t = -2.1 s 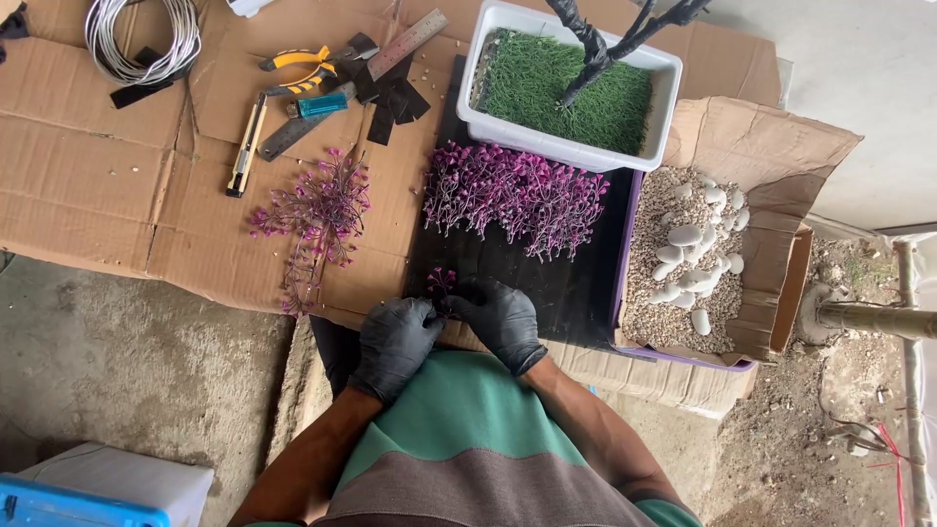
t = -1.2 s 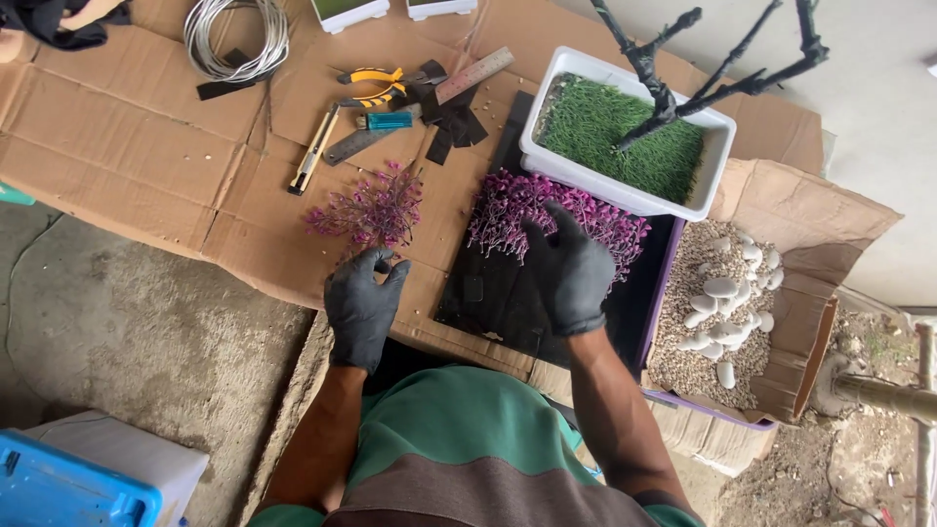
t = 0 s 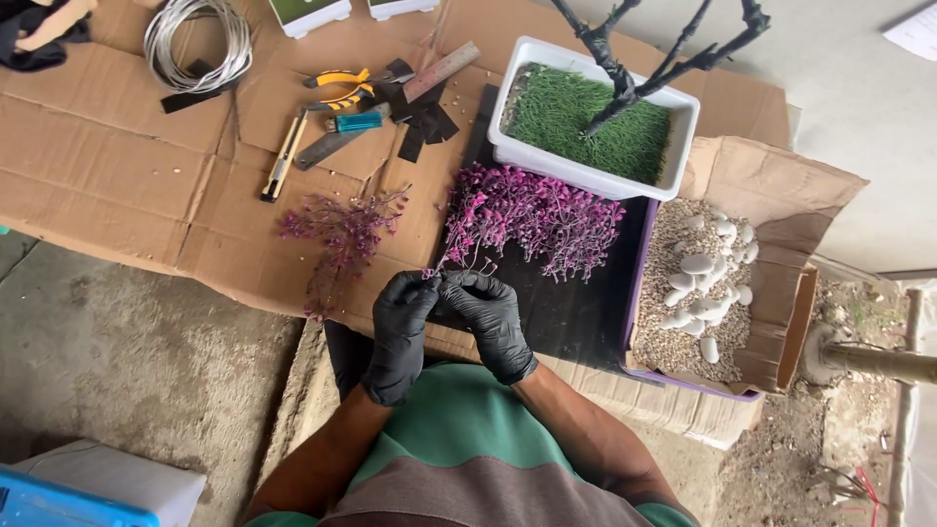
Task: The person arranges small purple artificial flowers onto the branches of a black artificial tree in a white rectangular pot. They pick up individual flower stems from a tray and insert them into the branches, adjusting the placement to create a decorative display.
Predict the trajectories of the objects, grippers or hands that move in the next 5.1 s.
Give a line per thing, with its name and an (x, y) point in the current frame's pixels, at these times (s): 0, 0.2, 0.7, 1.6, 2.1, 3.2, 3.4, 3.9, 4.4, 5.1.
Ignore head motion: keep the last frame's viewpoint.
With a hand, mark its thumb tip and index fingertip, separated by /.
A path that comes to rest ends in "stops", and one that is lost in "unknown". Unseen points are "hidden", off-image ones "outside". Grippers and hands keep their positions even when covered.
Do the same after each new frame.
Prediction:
purple flower sprig: (466, 242) (486, 242) (489, 242) (468, 222) (470, 222) hidden hidden hidden hidden hidden
small purple flower stem: hidden hidden hidden (509, 297) (538, 292) hidden hidden hidden hidden hidden
purple flower sprig: (366, 222) (366, 222) (366, 222) (366, 222) (366, 222) (366, 222) (393, 201) (393, 232) (394, 267) (421, 295)
left hand: (439, 278)/(433, 277) (464, 272)/(457, 268) (477, 261)/(480, 268) (452, 245)/(455, 251) (473, 240)/(485, 247) (400, 236)/(371, 200) (414, 208)/(399, 183) (408, 234)/(408, 231) (433, 313)/(421, 301) (381, 282)/(435, 303)
right hand: (429, 286)/(438, 283) (473, 280)/(478, 286) (489, 285)/(489, 284) (497, 343)/(500, 353) (522, 330)/(529, 340) (503, 309)/(507, 300) (499, 318)/(504, 309) (473, 303)/(474, 296) (444, 319)/(442, 317) (454, 339)/(458, 328)

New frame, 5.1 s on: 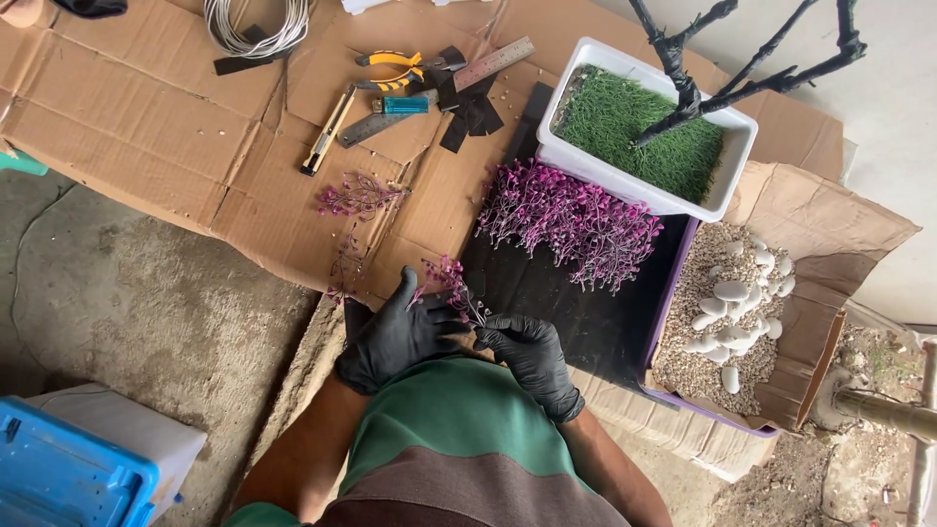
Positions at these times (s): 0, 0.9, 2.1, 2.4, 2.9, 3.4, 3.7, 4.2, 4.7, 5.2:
purple flower sprig: (451, 285) (481, 279) (474, 227) (481, 240) (489, 266) (515, 267) (523, 281) (533, 187) (544, 187) (542, 208)
small purple flower stem: hidden hidden hidden hidden hidden (524, 291) (571, 283) (584, 297) (619, 290) (624, 259)
left hand: (412, 267)/(462, 295) (409, 233)/(430, 228) (465, 242)/(463, 234) (474, 253)/(475, 253) (480, 295)/(484, 293) (475, 272)/(482, 291) (491, 278)/(496, 279) (521, 208)/(519, 200) (522, 207)/(523, 199) (517, 235)/(523, 226)
right hand: (477, 333)/(482, 323) (529, 313)/(531, 321) (505, 275)/(504, 278) (503, 285)/(505, 285) (522, 297)/(525, 300) (534, 314)/(543, 310) (576, 311)/(580, 311) (589, 335)/(588, 336) (612, 315)/(610, 320) (618, 276)/(620, 277)

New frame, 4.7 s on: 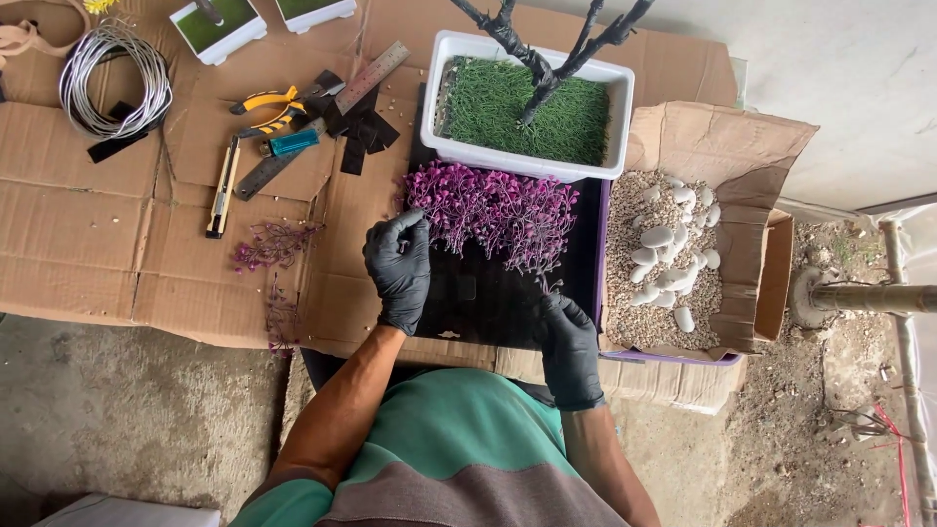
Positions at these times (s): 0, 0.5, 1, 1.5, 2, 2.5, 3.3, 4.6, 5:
purple flower sprig: (435, 198) (438, 219) hidden hidden hidden hidden hidden hidden hidden
small purple flower stem: (545, 272) (541, 242) hidden hidden hidden hidden hidden hidden hidden
purple flower sprig: (280, 318) (280, 318) (268, 304) (328, 302) (386, 301) (440, 300) (480, 279) (420, 272) (500, 267)
purple flower sprig: (274, 244) (274, 244) (274, 244) (274, 244) (274, 244) (248, 254) (347, 222) (413, 275) (439, 282)
left hand: (426, 219)/(423, 212) (428, 249)/(429, 240) (283, 293)/(253, 299) (402, 323)/(389, 322) (434, 310)/(415, 319) (322, 246)/(307, 224) (290, 234)/(289, 227) (395, 290)/(382, 285) (395, 312)/(386, 309)
right hand: (545, 298)/(544, 304) (540, 259)/(543, 259) (527, 283)/(529, 286) (412, 320)/(415, 303) (440, 336)/(442, 327) (467, 335)/(465, 332) (482, 315)/(484, 323) (408, 286)/(411, 260) (512, 263)/(514, 264)

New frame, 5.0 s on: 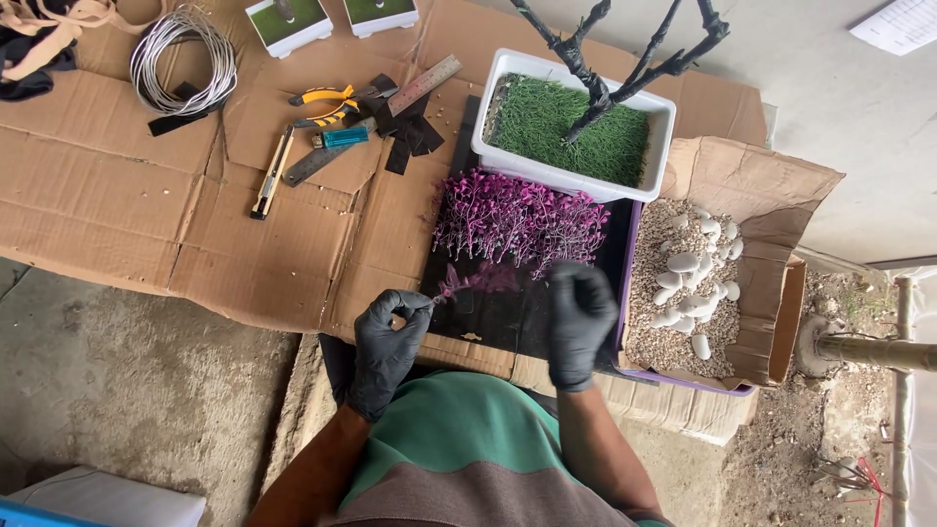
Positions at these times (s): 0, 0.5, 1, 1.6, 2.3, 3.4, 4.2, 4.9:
pile of purple artificial flowers: (521, 220) (521, 220) (521, 220) (521, 220) (521, 220) (525, 259) (512, 281) (512, 281)
purple flower sprig: (541, 273) (619, 278) (612, 316) (578, 267) hidden hidden hidden hidden
purple flower sprig: (476, 281) (436, 243) (482, 228) hidden hidden hidden hidden hidden
left hand: (433, 304)/(426, 300) (422, 278)/(418, 276) (470, 247)/(474, 242) (477, 273)/(488, 267) (430, 281)/(423, 259) (529, 257)/(489, 213) (464, 180)/(461, 162) (451, 122)/(451, 126)
right hand: (553, 268)/(556, 269) (636, 316)/(637, 315) (623, 379)/(636, 381) (578, 281)/(585, 285) (562, 313)/(569, 305) (549, 261)/(592, 245) (610, 313)/(637, 293) (613, 326)/(627, 305)

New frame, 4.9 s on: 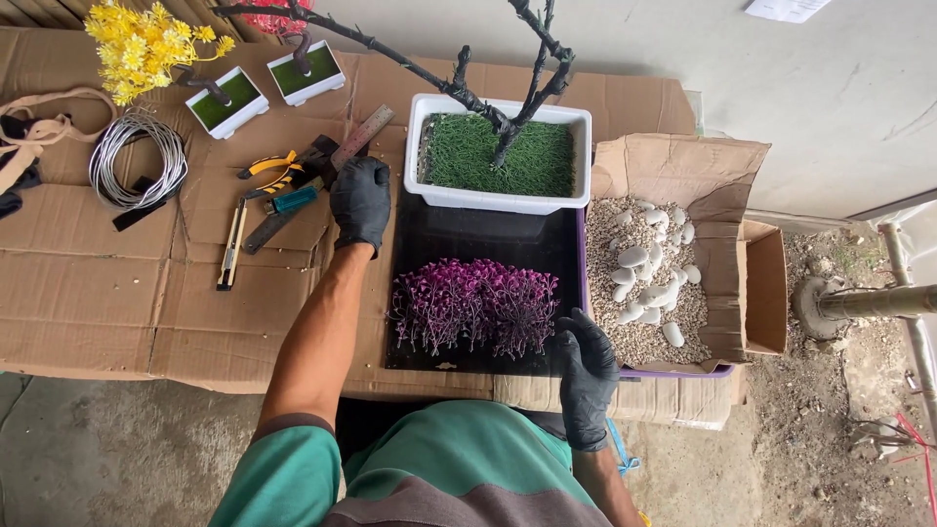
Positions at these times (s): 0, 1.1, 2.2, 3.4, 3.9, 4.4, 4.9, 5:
white rectangular pot with black artificial tree: (498, 154) (492, 153) (486, 184) stops
left hand: (383, 168)/(384, 171) (415, 148)/(414, 145) (405, 184)/(404, 179) (401, 185)/(396, 179) (401, 190)/(396, 182) (398, 191)/(397, 185) (391, 240)/(385, 222) (406, 276)/(404, 260)
right hand: (562, 333)/(572, 310) (568, 175)/(576, 168) (571, 212)/(579, 203) (568, 209)/(579, 197) (566, 212)/(578, 200) (568, 211)/(578, 199) (567, 305)/(571, 295) (535, 334)/(540, 325)

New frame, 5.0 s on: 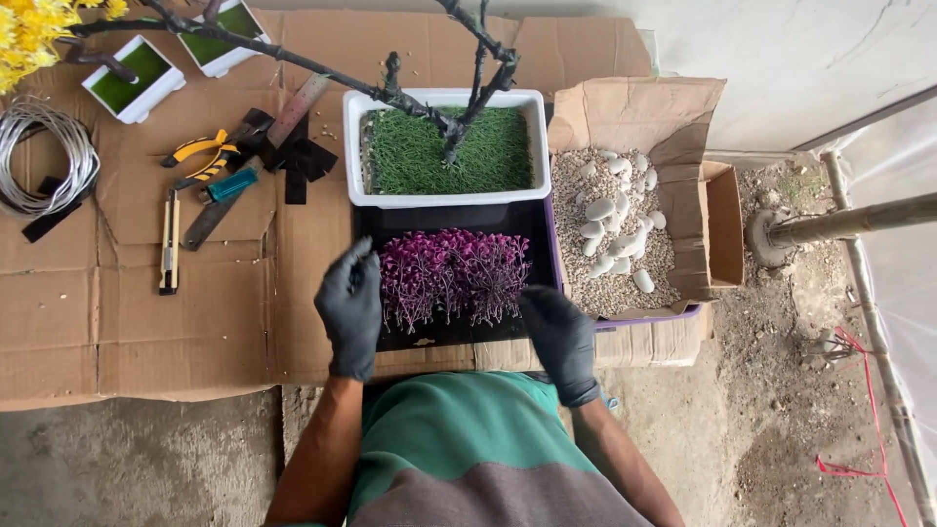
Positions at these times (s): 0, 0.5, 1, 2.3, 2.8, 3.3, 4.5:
purple flower sprig: hidden hidden hidden (485, 230) (460, 242) (443, 251) outside
left hand: (374, 256)/(369, 239) (465, 300)/(451, 284) (469, 293)/(454, 283) (474, 292)/(476, 277) (462, 294)/(462, 273) (473, 303)/(477, 277) outside
right hand: (516, 300)/(519, 290) (479, 278)/(489, 270) (504, 265)/(509, 263) (466, 278)/(471, 275) (463, 283)/(465, 278) (463, 286)/(465, 279) (477, 42)/(489, 3)

